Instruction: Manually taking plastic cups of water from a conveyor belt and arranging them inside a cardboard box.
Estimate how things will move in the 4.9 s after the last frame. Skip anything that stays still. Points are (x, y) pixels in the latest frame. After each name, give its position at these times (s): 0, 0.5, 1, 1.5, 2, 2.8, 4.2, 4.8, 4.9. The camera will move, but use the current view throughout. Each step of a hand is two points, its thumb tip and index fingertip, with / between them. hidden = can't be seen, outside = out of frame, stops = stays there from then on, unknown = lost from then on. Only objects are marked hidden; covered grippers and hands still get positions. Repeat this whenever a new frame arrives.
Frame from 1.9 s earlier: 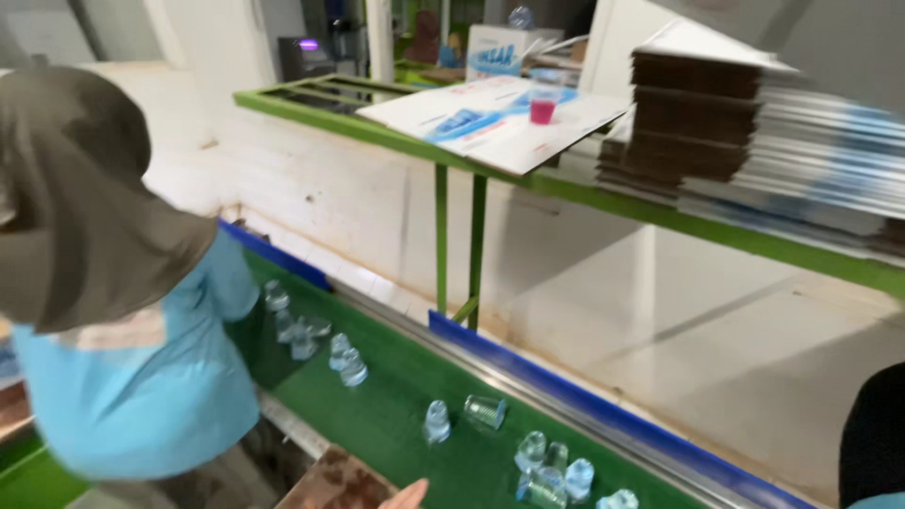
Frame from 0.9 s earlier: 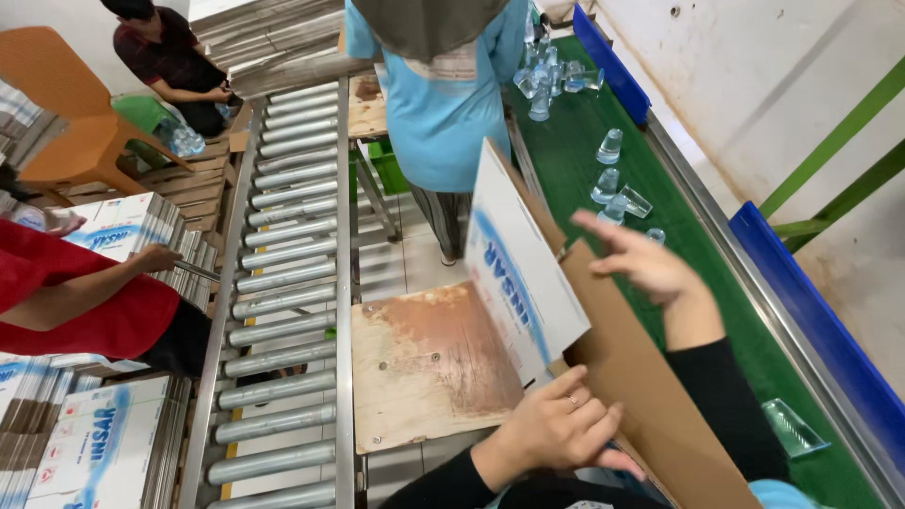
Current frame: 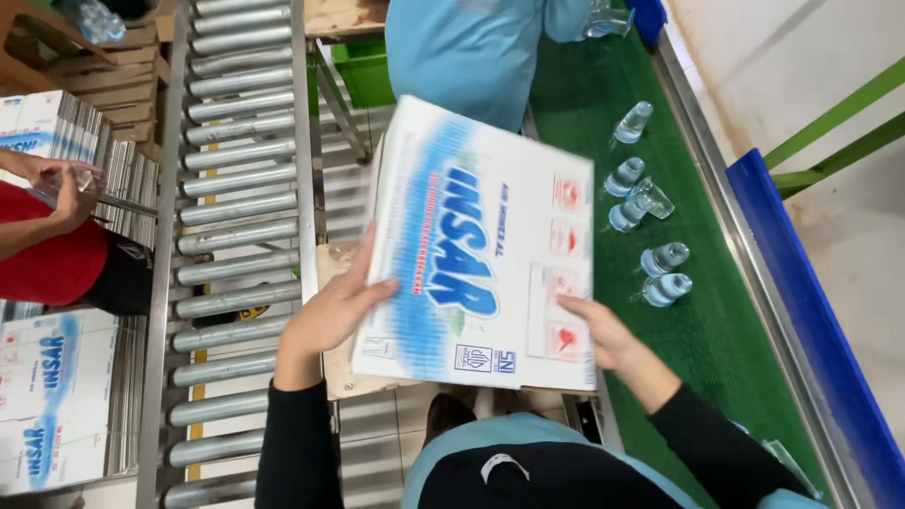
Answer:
white and brown INSAR cardboard box: (481, 247) (488, 287) (497, 290) (477, 250) stops
bunch of sealed water cups: hidden hidden hidden (723, 310) (714, 362) (432, 215) (450, 229) stops
bunch of sealed water cups: (665, 274) (665, 274) (665, 274) (665, 274) outside (480, 255) (501, 263) stops
bunch of sealed water cups: hidden hidden hidden hidden hidden hidden (684, 280) (495, 284) (466, 276)
bunch of sealed water cups: hidden hidden hidden hidden hidden hidden (771, 365) (690, 325) (668, 301)
left hand: (421, 304)/(396, 241) (402, 318)/(379, 296) (424, 309)/(405, 271) (687, 371)/(669, 334) (709, 391)/(713, 378) (460, 237)/(445, 211) (704, 311)/(682, 287) (522, 310)/(508, 291) (490, 303)/(471, 288)
right hand: (562, 310)/(569, 291) (546, 293)/(572, 243) (479, 412)/(470, 370) (719, 413)/(766, 394) (744, 493)/(766, 486) (474, 262)/(469, 241) (786, 358)/(787, 348) (702, 295)/(707, 280) (674, 290)/(685, 271)

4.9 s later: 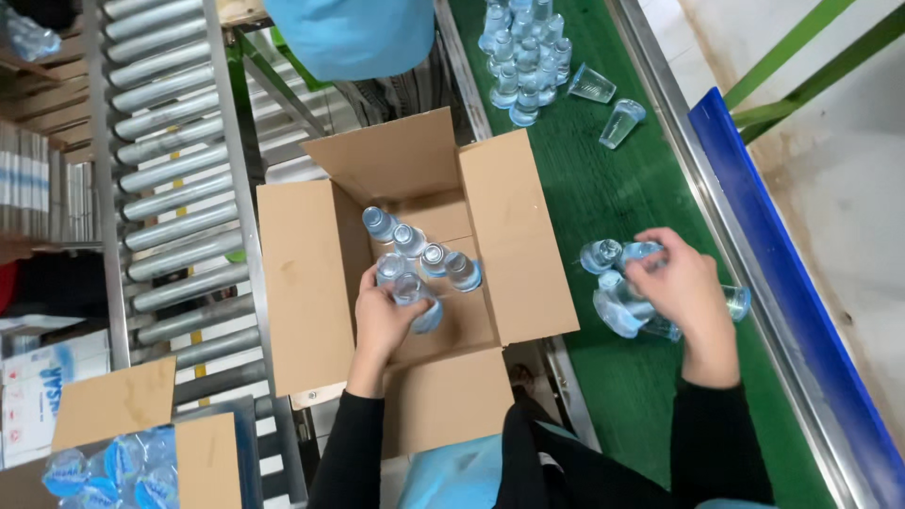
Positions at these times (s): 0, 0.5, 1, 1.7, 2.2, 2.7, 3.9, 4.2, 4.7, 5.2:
bunch of sealed water cups: (407, 290) (393, 304) (411, 274) (407, 272) (407, 272) hidden hidden hidden hidden hidden
bunch of sealed water cups: (629, 287) (635, 320) (452, 306) (444, 309) (444, 309) hidden hidden hidden hidden hidden
bunch of sealed water cups: (608, 105) (608, 105) (608, 105) (608, 105) (660, 246) (430, 314) hidden hidden hidden hidden
bunch of sealed water cups: hidden hidden hidden (681, 432) (679, 455) (556, 235) hidden hidden hidden hidden
bunch of sealed water cups: hidden hidden hidden hidden hidden hidden (601, 405) (634, 435) (414, 233) (407, 246)
bunch of sealed water cups: hidden hidden hidden hidden hidden hidden (723, 481) (697, 463) (471, 226) hidden
left hand: (434, 317)/(416, 300) (416, 327)/(398, 309) (441, 295)/(419, 268) (729, 301)/(755, 286) (681, 269)/(669, 253) (467, 350)/(438, 334) (573, 405)/(592, 394) (610, 459)/(617, 428) (450, 265)/(422, 222) (476, 305)/(455, 276)
right hand: (632, 277)/(645, 254) (625, 343)/(650, 316) (446, 341)/(437, 306) (684, 438)/(701, 422) (679, 470)/(683, 445) (562, 253)/(574, 213) (734, 488)/(691, 461) (710, 463)/(695, 456) (466, 314)/(470, 225) (598, 368)/(629, 318)

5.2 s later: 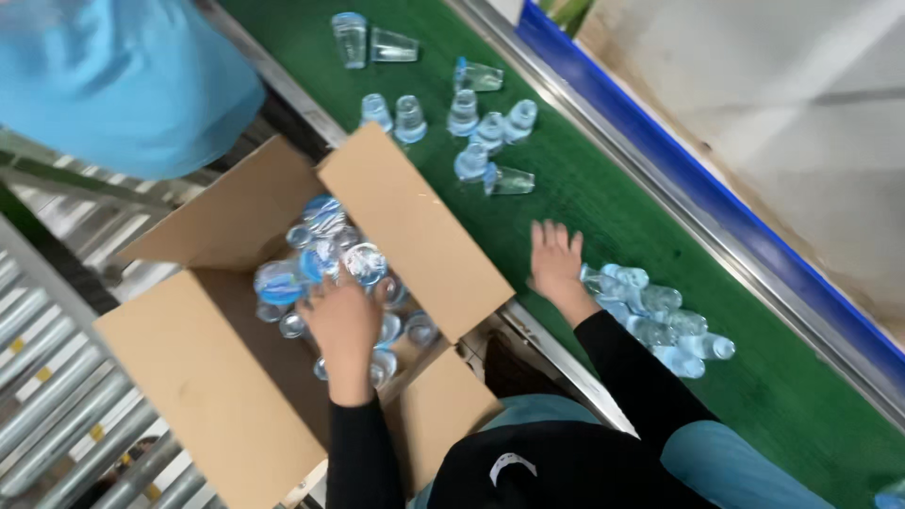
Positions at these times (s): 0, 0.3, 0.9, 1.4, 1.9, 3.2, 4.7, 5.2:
bunch of sealed water cups: hidden (592, 305) (494, 225) (264, 296) (283, 300) hidden hidden hidden
bunch of sealed water cups: hidden hidden (645, 363) (493, 291) (334, 267) hidden hidden hidden
bunch of sealed water cups: hidden hidden hidden (444, 200) (444, 200) (577, 253) outside hidden
bunch of sealed water cups: hidden hidden hidden hidden hidden (613, 353) (394, 361) hidden
left hand: (395, 293)/(362, 276) (587, 285)/(549, 293) (481, 221)/(493, 216) (351, 307)/(308, 292) (325, 320)/(328, 321) (562, 266)/(508, 260) (354, 451)/(265, 456) (558, 332)/(545, 285)
right hand: (528, 289)/(532, 233) (654, 266)/(660, 265) (656, 392)/(648, 367) (498, 345)/(489, 288) (363, 288)/(354, 276) (601, 373)/(605, 357) (398, 408)/(384, 364) (581, 250)/(602, 211)

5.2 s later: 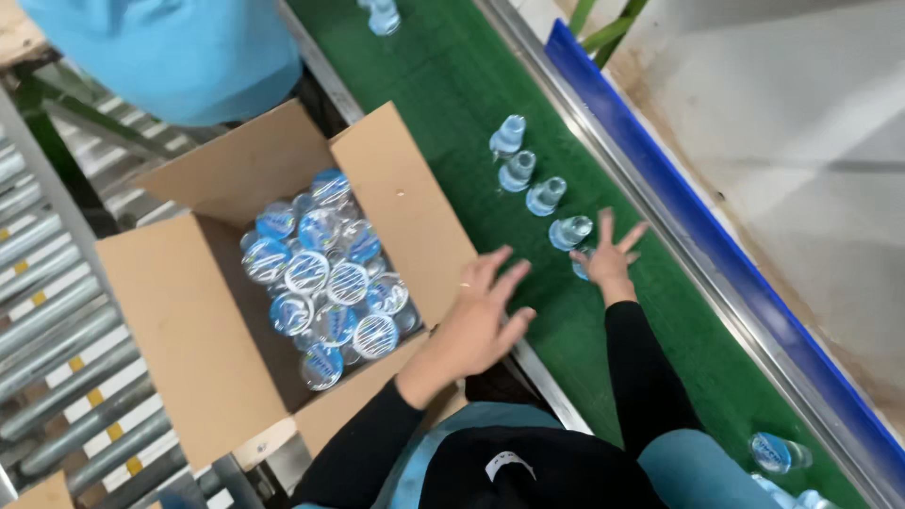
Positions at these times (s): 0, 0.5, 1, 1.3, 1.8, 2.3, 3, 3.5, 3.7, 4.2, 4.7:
bunch of sealed water cups: (532, 184) (556, 216) (451, 264) (295, 277) (290, 269) (290, 269) hidden hidden hidden hidden hidden
bunch of sealed water cups: (580, 250) (710, 325) (548, 223) (322, 233) (343, 239) (343, 239) hidden hidden hidden hidden hidden
bunch of sealed water cups: hidden hidden hidden (575, 245) (606, 260) (639, 315) (403, 112) (301, 222) (327, 208) hidden hidden
sealed water cup: hidden hidden hidden (429, 117) (429, 117) (511, 146) (218, 319) (200, 402) (340, 303) hidden hidden
bunch of sealed water cups: hidden hidden hidden hidden hidden hidden hidden (482, 149) (482, 149) (482, 149) (543, 192)
sealed water cup: hidden hidden hidden hidden hidden hidden hidden (560, 167) (560, 167) (560, 167) (618, 228)
left hand: (527, 320)/(522, 274) (578, 240)/(562, 218) (478, 306)/(458, 271) (333, 295)/(300, 275) (442, 248)/(421, 217) (537, 167)/(483, 139) (287, 331)/(253, 308) (295, 385)/(265, 362) (376, 327)/(362, 300) (529, 198)/(471, 180) (557, 175)/(553, 193)
right hand: (571, 258)/(596, 223) (690, 315)/(710, 301) (548, 232)/(570, 192) (340, 245)/(315, 215) (584, 258)/(608, 233) (639, 300)/(640, 306) (430, 149)/(435, 113) (324, 224)/(311, 211) (356, 234)/(351, 219) (632, 250)/(635, 245) (630, 237)/(648, 230)

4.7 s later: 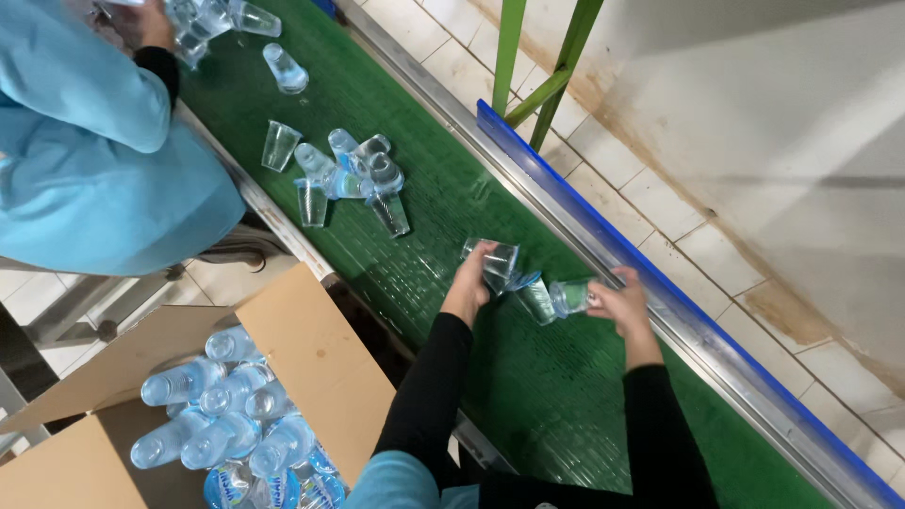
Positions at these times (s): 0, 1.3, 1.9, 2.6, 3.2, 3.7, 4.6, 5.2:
bunch of sealed water cups: (489, 263) (266, 474) hidden hidden hidden hidden hidden hidden
sealed water cup: hidden (450, 308) outside outside outside outside hidden hidden
bunch of sealed water cups: hidden hidden hidden hidden (491, 381) (346, 428) (177, 380) (148, 392)
bunch of sealed water cups: hidden hidden hidden hidden (579, 470) (599, 457) (179, 367) (209, 374)
left hand: (502, 244)/(505, 255) (294, 489)/(260, 455) outside outside (492, 377)/(498, 380) (408, 482)/(341, 432) (248, 408)/(199, 378) (471, 369)/(464, 379)
right hand: (592, 294)/(614, 281) (427, 319)/(461, 292) outside (444, 387)/(437, 384) (574, 498)/(588, 462) (599, 504)/(610, 466) (185, 399)/(173, 382) (621, 427)/(644, 393)

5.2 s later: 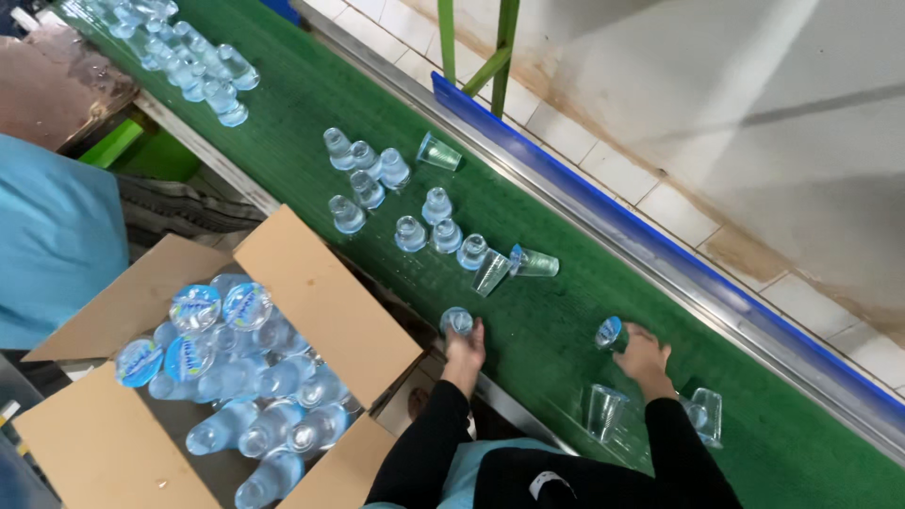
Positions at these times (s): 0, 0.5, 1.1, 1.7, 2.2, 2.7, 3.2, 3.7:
bunch of sealed water cups: (457, 324) (535, 306) (226, 409) hidden hidden hidden hidden hidden
bunch of sealed water cups: (614, 334) (560, 297) (280, 339) hidden hidden hidden hidden hidden
bunch of sealed water cups: hidden hidden hidden (465, 298) (511, 301) (269, 459) (297, 469) hidden
bunch of sealed water cups: hidden hidden hidden (551, 331) (583, 395) (515, 378) (350, 399) hidden
left hand: (459, 313)/(456, 329) (560, 350)/(537, 317) (290, 427)/(238, 413) (423, 323)/(412, 306) (504, 296)/(515, 287) (328, 469)/(281, 465) outside outside
right hand: (606, 355)/(623, 322) (575, 324)/(565, 305) (343, 389)/(283, 356) (519, 359)/(552, 328) (578, 418)/(584, 401) (550, 413)/(506, 382) (390, 423)/(361, 382) (347, 448)/(309, 427)

